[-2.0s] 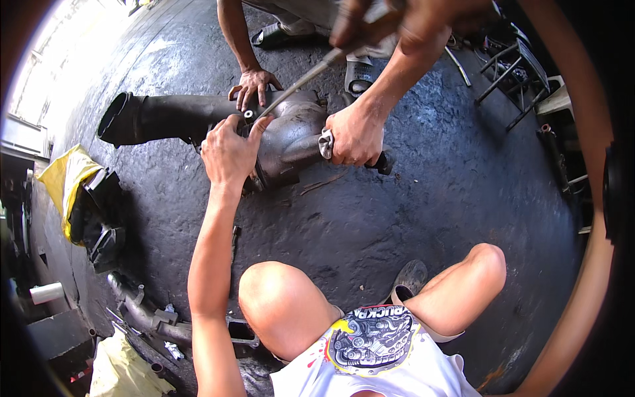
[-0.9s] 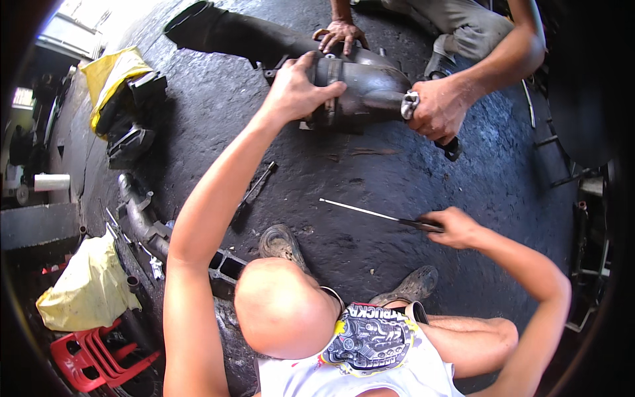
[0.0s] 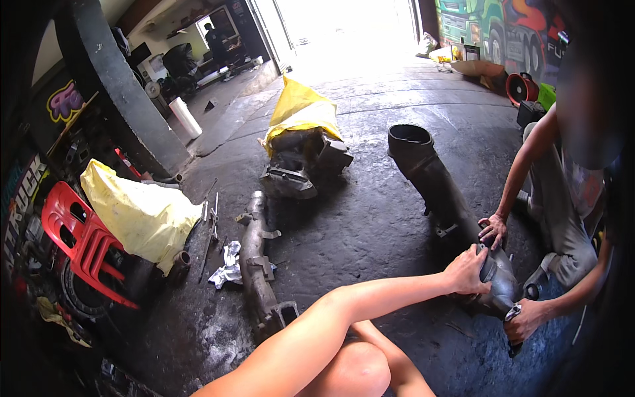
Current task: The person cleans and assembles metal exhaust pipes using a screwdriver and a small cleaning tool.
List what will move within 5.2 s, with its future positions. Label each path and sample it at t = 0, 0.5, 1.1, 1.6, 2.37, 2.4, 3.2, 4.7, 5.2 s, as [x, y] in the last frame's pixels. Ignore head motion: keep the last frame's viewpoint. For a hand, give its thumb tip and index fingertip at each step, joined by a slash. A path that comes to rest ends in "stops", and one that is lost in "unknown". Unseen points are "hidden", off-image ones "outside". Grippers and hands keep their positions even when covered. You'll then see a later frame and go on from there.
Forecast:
long flat screwdriver with dark handle: [419, 374] [404, 373] stops
socket nut driver with black handle: [440, 318] [477, 325] [529, 338] [543, 330] [561, 313] [561, 317] [566, 312] [428, 343] [429, 340]
large curved metal pipe with clamped coupling: [476, 238] [474, 243] [486, 248] [485, 246] [485, 245] [482, 243] [485, 244] [484, 249] [474, 254]
left hand: [485, 285]/[482, 245] [470, 237]/[461, 233] [469, 239]/[460, 247] [464, 235]/[460, 242] [457, 233]/[455, 246] [455, 233]/[453, 247] [459, 233]/[457, 248] [461, 303]/[456, 259] [451, 297]/[441, 251]
right hand: [336, 306]/[344, 292] [471, 311]/[468, 318] [552, 358]/[546, 353] unknown

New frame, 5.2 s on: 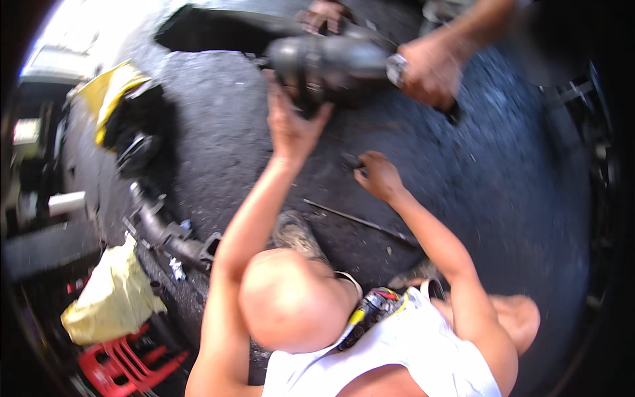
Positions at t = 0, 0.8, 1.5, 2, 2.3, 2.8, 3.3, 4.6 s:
long flat screwdriver with dark handle: [365, 223] [373, 222] [477, 161] [458, 142] [446, 124] [463, 149] [459, 140] [424, 157]
socket nut driver with black handle: [355, 165] [385, 179] stops
large curved metal pipe with clamped coupling: [313, 48] [341, 43] [343, 36] [340, 37] [339, 38] [332, 30] stops
right hand: [358, 172]/[363, 164] [401, 237]/[399, 224] [475, 214]/[466, 185] [474, 204]/[463, 175] [475, 190]/[461, 161] [452, 196]/[438, 166] [480, 209]/[464, 164] [443, 229]/[439, 197]

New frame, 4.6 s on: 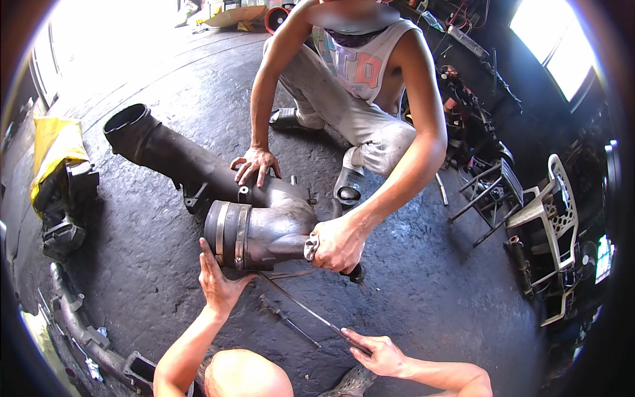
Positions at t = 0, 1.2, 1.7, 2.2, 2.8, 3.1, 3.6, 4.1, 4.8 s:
long flat screwdriver with dark handle: [317, 316] [290, 315] [358, 315] [365, 236] [339, 165] [330, 184] [336, 173] [337, 190] [330, 196]
large curved metal pipe with clamped coupling: [246, 194] [248, 193] [255, 191] [250, 180] [246, 172] [247, 179] stops
left hand: [256, 278]/[199, 240] [255, 277]/[194, 241] [243, 216]/[221, 181] [241, 221]/[230, 200] [262, 237]/[206, 227] [260, 242]/[205, 234] [258, 252]/[204, 233] [239, 249]/[201, 227] [245, 258]/[202, 230]
right hand: [349, 353]/[341, 330] [322, 353]/[319, 335] [425, 336]/[405, 318] [437, 259]/[411, 233] [406, 160]/[375, 168] [404, 189]/[374, 198] [403, 182]/[370, 187] [442, 217]/[397, 204] [402, 224]/[365, 211]

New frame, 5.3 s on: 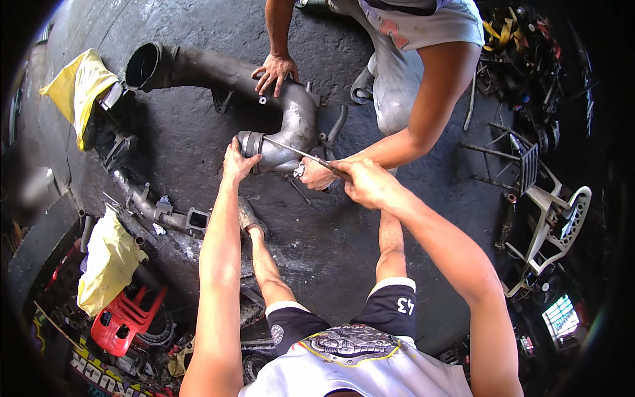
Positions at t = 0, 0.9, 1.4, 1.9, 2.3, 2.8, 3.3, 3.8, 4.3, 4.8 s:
long flat screwdriver with dark handle: [308, 156] [289, 149] [280, 148] [263, 145] [272, 131] [271, 142] [210, 173] [237, 213] [288, 211] [273, 240]
socket nut driver with black handle: [299, 191] [299, 191] [299, 191] [299, 191] [299, 191] [299, 191] [299, 191] [299, 191] [299, 191] [281, 172]
large curved metal pipe with clamped coupling: [269, 89] [267, 90] [265, 88] [266, 89] [263, 91] [263, 90] [266, 89] [264, 95] [257, 116] [246, 123]
left hand: [259, 159]/[232, 137] [258, 161]/[232, 138] [258, 158]/[232, 134] [262, 158]/[236, 136] [257, 160]/[232, 136] [259, 159]/[236, 135] [268, 157]/[243, 130] [264, 150]/[240, 123] [250, 147]/[243, 125] [262, 145]/[255, 127]
right hand: [348, 183]/[332, 164] [322, 185]/[314, 167] [304, 174]/[308, 178] [309, 157]/[304, 147] [346, 150]/[325, 138] [339, 172]/[329, 156] [334, 180]/[319, 161] [304, 234]/[307, 208] [330, 218]/[332, 212] [287, 166]/[293, 156]

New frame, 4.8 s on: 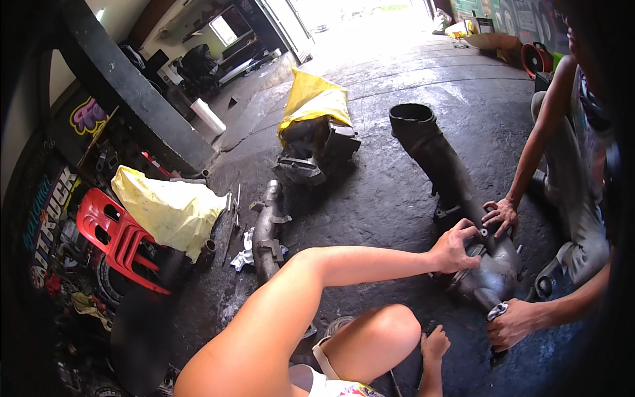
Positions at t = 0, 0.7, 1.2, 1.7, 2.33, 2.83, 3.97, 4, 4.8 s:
socket nut driver with black handle: [431, 329] [441, 334] [433, 330] [433, 331] [482, 353] [524, 340] [531, 281] [532, 280] [528, 284]
large curved metal pipe with clamped coupling: [476, 226] [475, 227] [473, 221] [476, 223] [477, 229] [486, 236] stops
left hand: [475, 261]/[477, 240] [479, 248]/[477, 235] [478, 249]/[476, 233] [478, 247]/[477, 234] [471, 251]/[471, 218] [466, 251]/[471, 228] [462, 250]/[462, 201] stops
right hand: [423, 336]/[438, 330] [441, 321]/[449, 313] [443, 311]/[445, 310] [441, 311]/[443, 310] [487, 334]/[481, 342] [550, 363]/[542, 361] [572, 287]/[562, 294] [563, 273]/[553, 281] [556, 267]/[551, 273]

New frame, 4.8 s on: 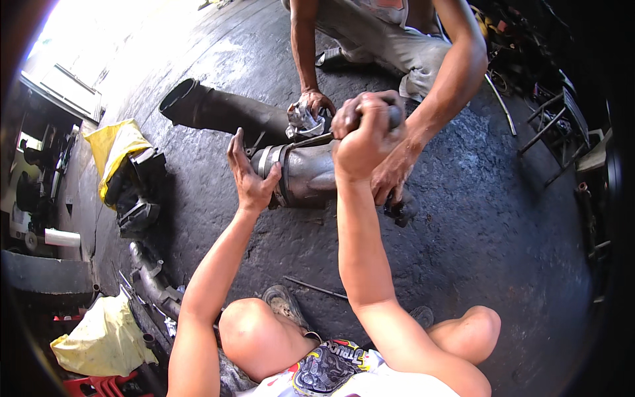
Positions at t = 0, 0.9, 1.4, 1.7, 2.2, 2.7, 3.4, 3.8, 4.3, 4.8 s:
socket nut driver with black handle: [335, 135] [330, 118] [325, 131] [403, 154] [384, 149] [341, 141] [390, 135] [358, 137] [364, 151] [290, 217]
large curved metal pipe with clamped coupling: [288, 132] [290, 129] [283, 128] [276, 130] [282, 127] [284, 128] [275, 131] [273, 133] [277, 129] [270, 132]
left hand: [279, 165]/[239, 132] [278, 165]/[246, 136] [250, 157]/[257, 150] [245, 160]/[253, 152] [249, 156]/[259, 151] [254, 164]/[261, 157] [244, 164]/[251, 161] [243, 166]/[249, 162] [238, 166]/[255, 181] [227, 165]/[239, 167]
right hand: [364, 94]/[361, 104] [359, 75]/[350, 86] [350, 93]/[349, 101] [463, 156]/[460, 161] [438, 134]/[426, 144] [397, 130]/[390, 139] [469, 132]/[449, 140] [420, 124]/[404, 129] [418, 143]/[411, 140] [254, 224]/[270, 220]

